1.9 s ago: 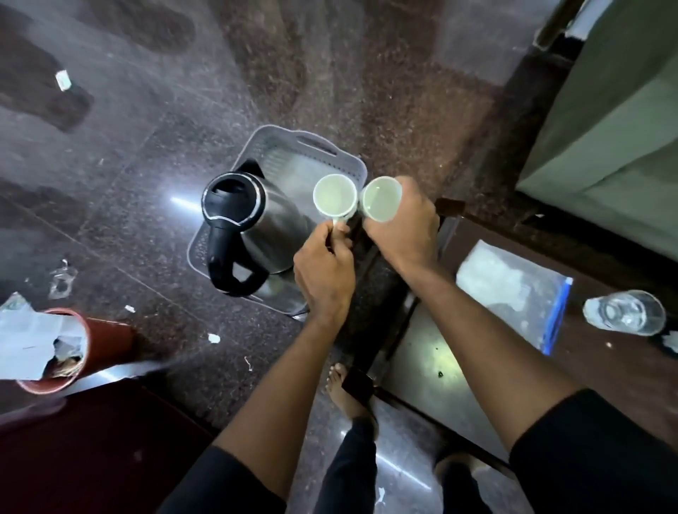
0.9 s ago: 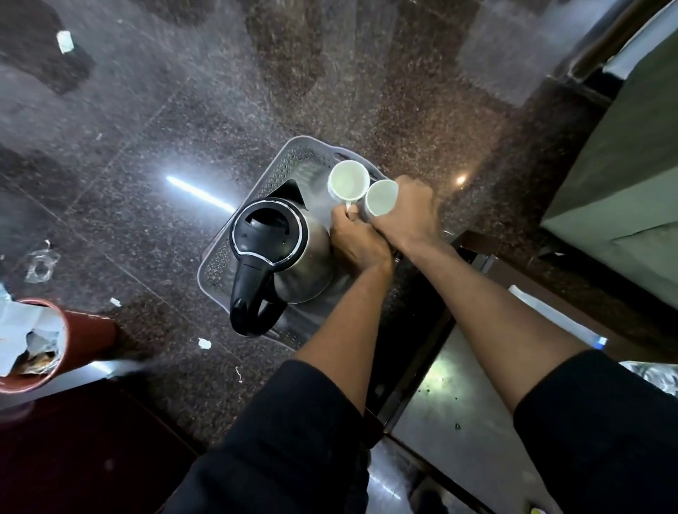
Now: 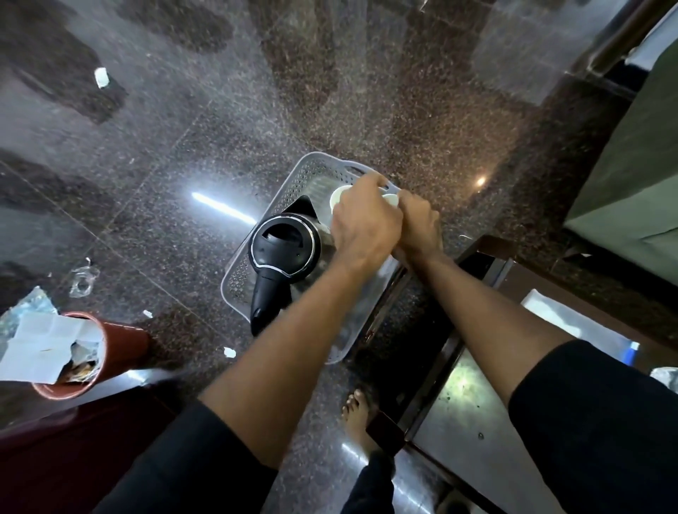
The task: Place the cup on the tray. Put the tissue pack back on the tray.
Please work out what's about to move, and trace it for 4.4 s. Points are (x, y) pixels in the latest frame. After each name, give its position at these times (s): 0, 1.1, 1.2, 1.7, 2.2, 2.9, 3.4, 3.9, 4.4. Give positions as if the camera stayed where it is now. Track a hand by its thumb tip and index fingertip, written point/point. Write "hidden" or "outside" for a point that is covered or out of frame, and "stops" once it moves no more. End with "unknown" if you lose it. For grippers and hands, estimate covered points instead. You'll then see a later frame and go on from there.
white mug: (338, 198) (315, 189) (318, 188) (317, 180) stops
white mug: (391, 200) (349, 202) stops
steel electric kettle: (286, 258) (286, 258) (286, 258) (286, 258) (286, 258) (283, 253) (280, 253) (258, 265) (258, 265)
left hand: (383, 200)/(382, 180) (315, 207)/(329, 179) (317, 203)/(332, 172) (309, 191)/(324, 150) (233, 227)/(244, 240) (290, 295)/(248, 308) (292, 295)/(264, 310) (561, 262)/(539, 266) outside
right hand: (376, 221)/(389, 209) (326, 214)/(358, 194) (330, 212)/(361, 191) (328, 210)/(371, 193) (345, 236)/(345, 258) (321, 245)/(312, 249) (326, 242)/(324, 257) (520, 260)/(507, 268) outside

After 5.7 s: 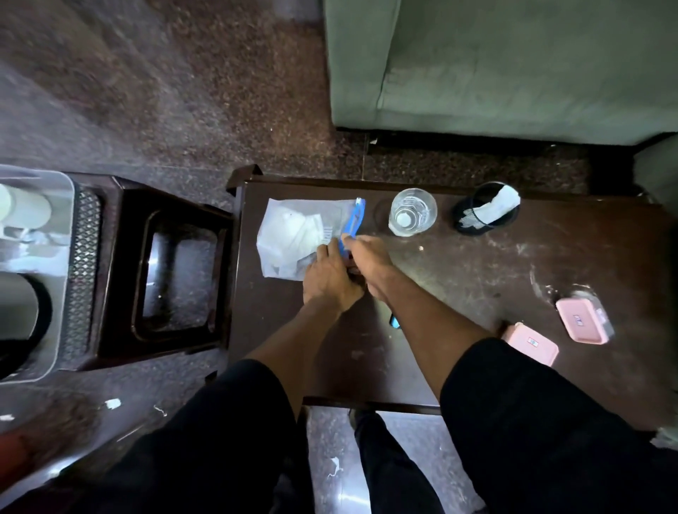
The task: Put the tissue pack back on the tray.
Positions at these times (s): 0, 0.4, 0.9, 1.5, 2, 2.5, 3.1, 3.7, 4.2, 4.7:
tissue pack in blue-zip bag: (307, 235) (309, 233) (297, 243) (291, 242) (270, 257) (225, 275) (110, 256) (53, 268) (55, 254) (49, 243)
left hand: (358, 280)/(337, 243) (322, 262)/(324, 266) (303, 254)/(303, 259) (292, 257)/(282, 260) (254, 240)/(237, 244) (197, 256)/(191, 254) (58, 280)/(23, 277) (29, 309)/(29, 296) (50, 290)/(48, 269) (26, 267)/(58, 270)
right hand: (343, 239)/(340, 247) (350, 242)/(348, 245) (318, 239)/(321, 245) (303, 252)/(310, 249) (286, 252)/(284, 251) (249, 294)/(251, 293) (131, 259)/(138, 244) (27, 234)/(35, 223) (57, 255)/(57, 236) (56, 233)/(54, 221)

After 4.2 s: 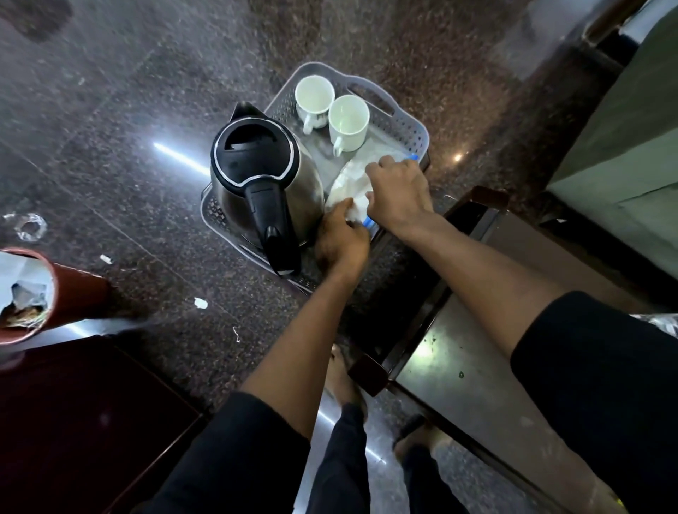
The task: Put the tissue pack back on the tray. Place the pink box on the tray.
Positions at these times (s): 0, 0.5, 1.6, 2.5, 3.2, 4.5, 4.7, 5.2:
tissue pack in blue-zip bag: (358, 187) (361, 174) hidden hidden hidden (396, 195) stops
pink lidded box: outside outside outside outside outside (368, 195) (370, 183) (370, 177)
pink lidded box: outside outside outside outside outside (420, 149) (389, 138) (387, 145)
left hand: (354, 220)/(351, 198) (366, 194)/(366, 206) (643, 432)/(647, 432) outside outside (368, 201)/(339, 177) (367, 194)/(344, 182) (369, 183)/(346, 183)
right hand: (373, 193)/(378, 176) (380, 173)/(376, 159) (662, 462)/(656, 452) outside outside (437, 149)/(433, 138) (408, 135)/(401, 126) (415, 132)/(401, 122)

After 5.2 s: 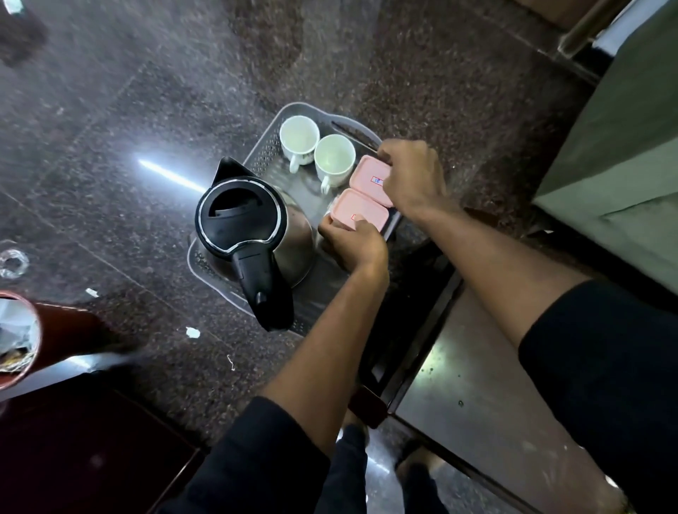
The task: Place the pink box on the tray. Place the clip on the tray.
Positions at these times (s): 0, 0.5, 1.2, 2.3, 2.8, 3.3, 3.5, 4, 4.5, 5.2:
blue clip: hidden hidden hidden (608, 446) (615, 432) (508, 345) (447, 299) (337, 292) (331, 292) (326, 296)
white and yellow clip: hidden hidden hidden (652, 494) (646, 436) (520, 337) (467, 280) (341, 257) (338, 268) (347, 262)
left hand: (358, 220)/(335, 219) (356, 217)/(331, 218) (484, 286)/(485, 268) (605, 463)/(606, 432) (611, 444)/(614, 412) (511, 356)/(509, 324) (456, 307)/(439, 276) (339, 306)/(329, 277) (336, 309)/(316, 286) (340, 301)/(340, 272)
right hand: (401, 171)/(387, 160) (375, 188)/(375, 180) (503, 258)/(494, 245) (647, 513)/(663, 501) (639, 455)/(648, 439) (520, 353)/(523, 331) (473, 304)/(477, 269) (362, 251)/(334, 241) (342, 274)/(329, 252) (362, 264)/(347, 256)

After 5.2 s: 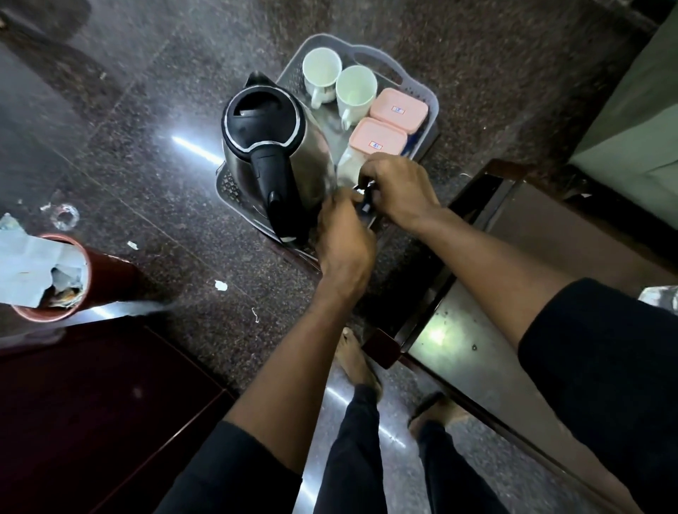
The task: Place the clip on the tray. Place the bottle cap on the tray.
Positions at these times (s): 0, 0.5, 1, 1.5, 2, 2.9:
small round bottle cap: (637, 434) (637, 434) (637, 434) (639, 430) (614, 356) (365, 128)
left hand: (357, 226)/(358, 199) (496, 245)/(512, 233) (627, 387)/(642, 392) (654, 421)/(663, 424) (604, 364)/(625, 347) (362, 150)/(361, 163)
right hand: (380, 194)/(365, 187) (495, 244)/(489, 255) (628, 411)/(622, 403) (654, 441)/(654, 429) (620, 363)/(623, 355) (373, 131)/(368, 124)

